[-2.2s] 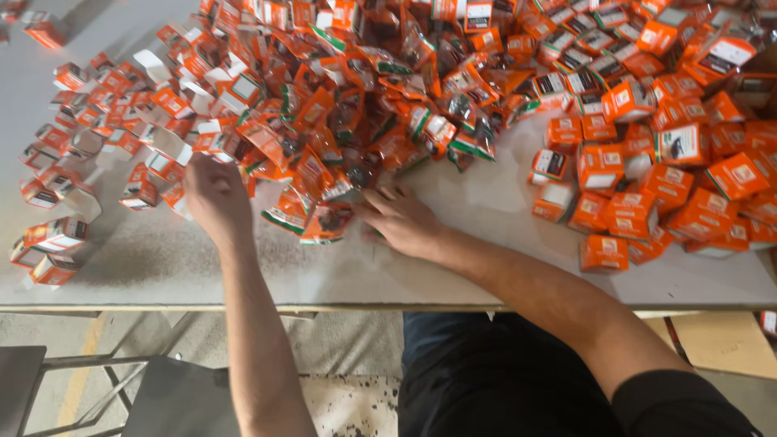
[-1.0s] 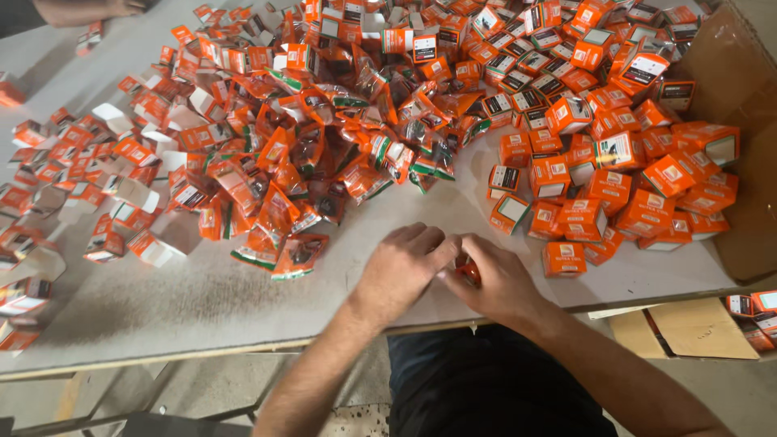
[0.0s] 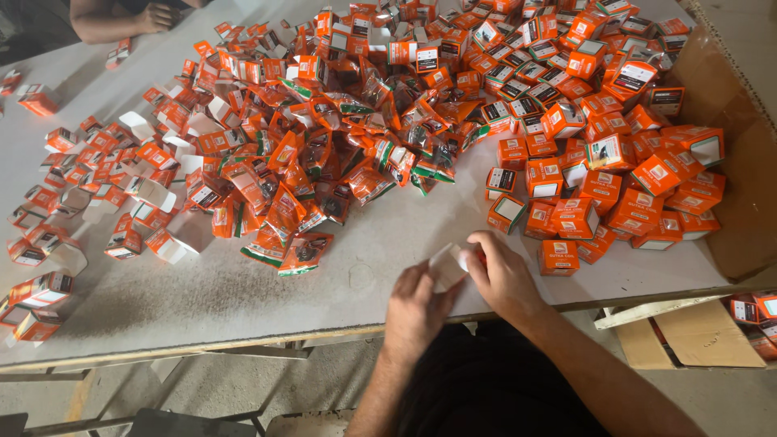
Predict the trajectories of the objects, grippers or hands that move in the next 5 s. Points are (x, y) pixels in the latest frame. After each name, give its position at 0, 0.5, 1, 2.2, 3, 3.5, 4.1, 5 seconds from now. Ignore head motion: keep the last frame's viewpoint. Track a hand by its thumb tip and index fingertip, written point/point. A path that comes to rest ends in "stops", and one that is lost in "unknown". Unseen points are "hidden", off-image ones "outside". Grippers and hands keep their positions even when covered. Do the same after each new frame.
small orange carton: (447, 269) (449, 262) (448, 251) (433, 254) (437, 263) (438, 265) (568, 281) (646, 214)
orange plastic packet: (478, 256) (492, 286) (454, 247) hidden hidden hidden hidden hidden
left hand: (454, 292)/(437, 265) (455, 286)/(447, 246) (460, 277)/(441, 235) (435, 279)/(434, 256) (437, 283)/(427, 266) (439, 287)/(428, 263) (428, 270)/(432, 252) (359, 293)/(291, 260)
right hand: (463, 259)/(471, 242) (490, 302)/(494, 265) (475, 267)/(457, 245) (437, 277)/(439, 248) (444, 282)/(438, 259) (441, 278)/(439, 264) (565, 298)/(580, 284) (629, 231)/(668, 216)

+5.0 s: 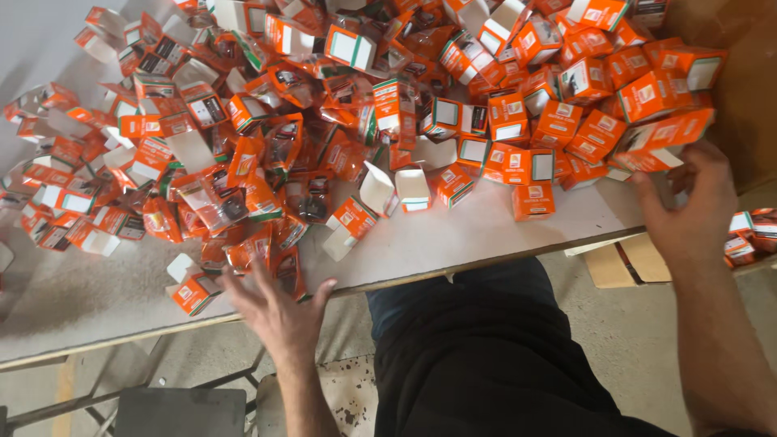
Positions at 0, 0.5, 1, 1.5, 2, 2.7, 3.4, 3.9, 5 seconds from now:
small orange carton: (656, 158) (638, 154) stops
small orange carton: hidden (437, 230) (421, 224) (421, 224) (420, 226) (449, 249) (444, 238) (448, 237) (453, 237)
orange plastic packet: (287, 272) (287, 272) (287, 272) (283, 280) (505, 242) (472, 246) (436, 249) (443, 244) hidden
left hand: (337, 278)/(252, 253) (260, 269)/(192, 284) (379, 238)/(317, 217) (288, 286)/(274, 284) (441, 263)/(413, 228) (460, 278)/(438, 253) (454, 261)/(442, 223) (456, 262)/(442, 234) (452, 261)/(451, 248)
right hand: (634, 178)/(680, 158) (447, 252)/(445, 217) (434, 293)/(438, 279) (438, 290)/(437, 276) (514, 233)/(507, 231) (460, 235)/(472, 225) (451, 255)/(445, 224) (456, 234)/(452, 225) (464, 243)/(455, 216)

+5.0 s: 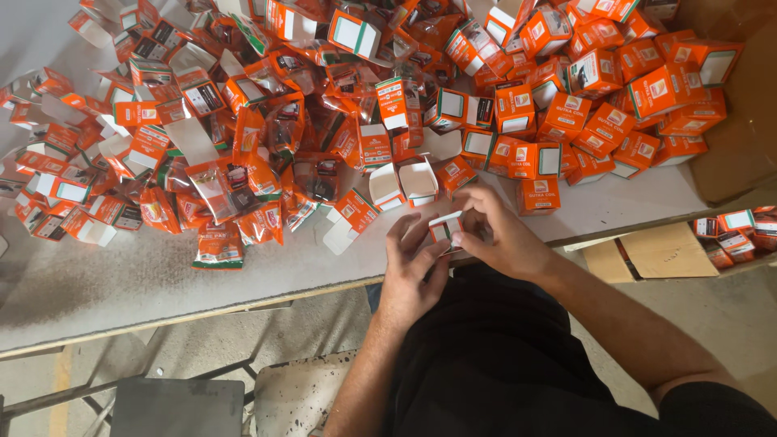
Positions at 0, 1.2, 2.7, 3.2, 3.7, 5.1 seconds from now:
small orange carton: (447, 231) (626, 182) (631, 177) stops
small orange carton: (419, 182) (419, 182) (436, 236) (442, 241) (442, 242) (455, 223)
orange plastic packet: hidden (242, 199) (460, 243) (473, 236) (445, 251) (459, 224)
left hand: (445, 256)/(444, 242) (264, 192)/(226, 176) (445, 268)/(435, 229) (437, 270)/(428, 248) (447, 261)/(435, 216) (451, 249)/(448, 226)
right hand: (457, 237)/(449, 210) (621, 206)/(629, 191) (438, 247)/(449, 227) (465, 232)/(467, 219) (429, 273)/(427, 244) (472, 239)/(471, 206)

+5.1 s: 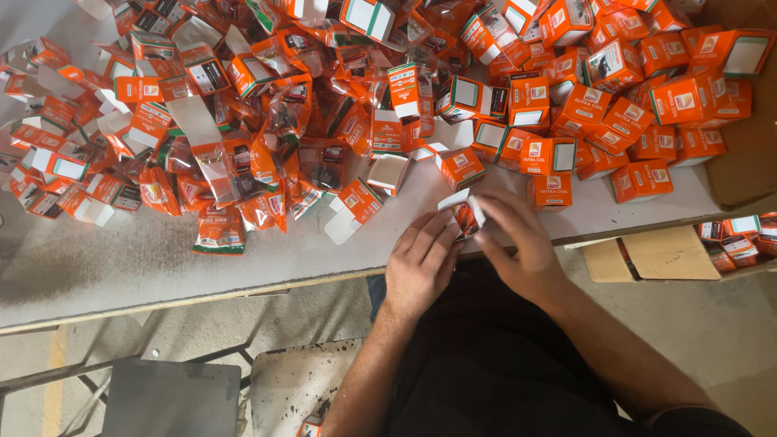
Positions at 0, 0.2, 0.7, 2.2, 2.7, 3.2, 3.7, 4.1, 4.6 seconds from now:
small orange carton: (461, 218) (453, 222) (461, 229) (461, 229) (613, 177) stops
small orange carton: (387, 174) (387, 174) (387, 174) (387, 174) (387, 174) (387, 174) (386, 170) (430, 211) (443, 216)
orange plastic packet: hidden hidden hidden hidden (272, 196) (370, 192) (482, 243) (497, 232) (483, 214)
left hand: (455, 245)/(454, 222) (455, 245)/(449, 227) (461, 251)/(452, 236) (444, 258)/(451, 238) (294, 215)/(263, 176) (358, 218)/(355, 207) (374, 186)/(371, 164) (434, 236)/(427, 211) (425, 245)/(425, 224)
right hand: (478, 236)/(478, 202) (461, 243)/(451, 219) (471, 224)/(460, 199) (471, 252)/(460, 237) (622, 200)/(630, 183) (472, 293)/(488, 254) (458, 239)/(463, 229) (476, 221)/(467, 218) (463, 211)/(468, 194)

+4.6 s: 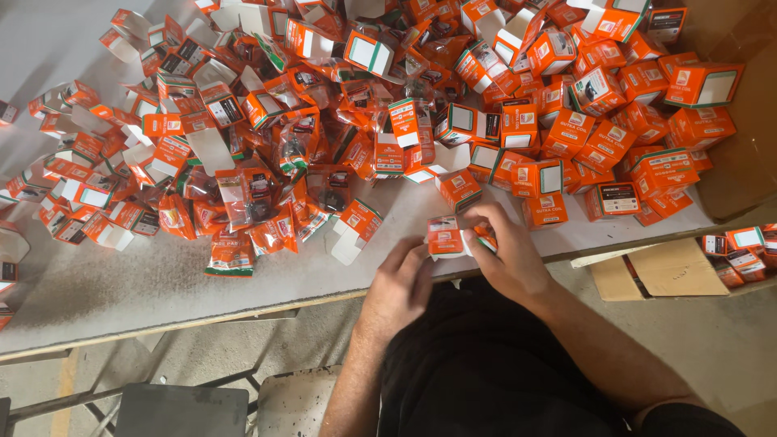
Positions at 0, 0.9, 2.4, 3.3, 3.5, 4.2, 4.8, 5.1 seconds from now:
small orange carton: (446, 238) (443, 235) (443, 227) (446, 234) (447, 233) (449, 237) (448, 245) (474, 252)
orange plastic packet: (484, 235) (488, 232) (451, 234) hidden hidden hidden hidden hidden
left hand: (430, 267)/(429, 246) (453, 255)/(431, 218) (446, 254)/(444, 230) (447, 255)/(429, 232) (447, 252)/(423, 224) (441, 259)/(443, 242) (444, 270)/(446, 258) (442, 274)/(440, 253)
right hand: (465, 233)/(469, 216) (477, 250)/(487, 209) (454, 252)/(448, 223) (453, 263)/(444, 226) (453, 248)/(444, 227) (458, 258)/(446, 238) (461, 271)/(457, 256) (479, 269)/(473, 261)

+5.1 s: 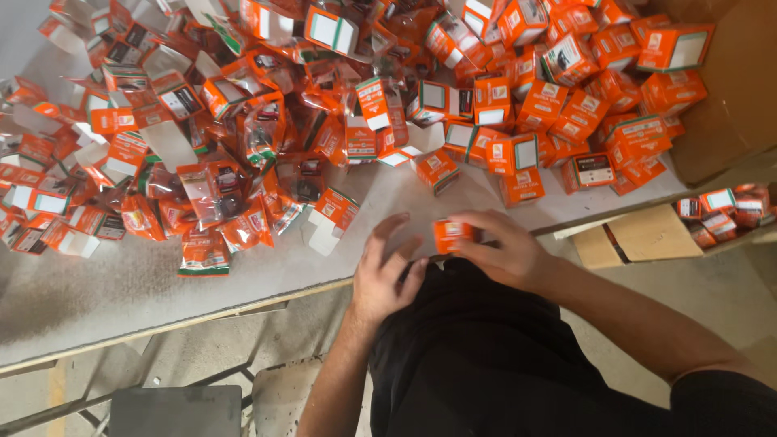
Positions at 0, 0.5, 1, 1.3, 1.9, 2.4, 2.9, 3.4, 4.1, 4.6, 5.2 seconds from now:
small orange carton: (588, 171) (599, 158) (601, 167) stops
small orange carton: (454, 235) (562, 174) stops
small orange carton: (335, 209) (335, 209) (335, 209) (347, 213) (366, 220) (426, 235) (424, 234) (423, 222) (419, 221) (416, 212) (422, 220)
orange plastic packet: (282, 209) (282, 209) (283, 203) (375, 212) (473, 242) (462, 235) (441, 225) (428, 231) (420, 225) (420, 210) hidden
left hand: (424, 260)/(421, 239) (409, 262)/(403, 247) (275, 219)/(266, 200) (368, 231)/(360, 205) (358, 227)/(355, 217) (425, 250)/(404, 241) (436, 255)/(406, 221) (438, 249)/(415, 217) (429, 244)/(395, 226) (424, 245)/(413, 229) (422, 248)/(415, 236)
right hand: (461, 252)/(455, 244) (548, 198)/(567, 178) (370, 271)/(354, 258) (381, 235)/(378, 171) (437, 246)/(452, 250) (442, 226)/(442, 214) (442, 251)/(452, 225) (434, 267)/(424, 222) (430, 235)/(418, 219) (428, 236)/(417, 218) (428, 224)/(427, 201)

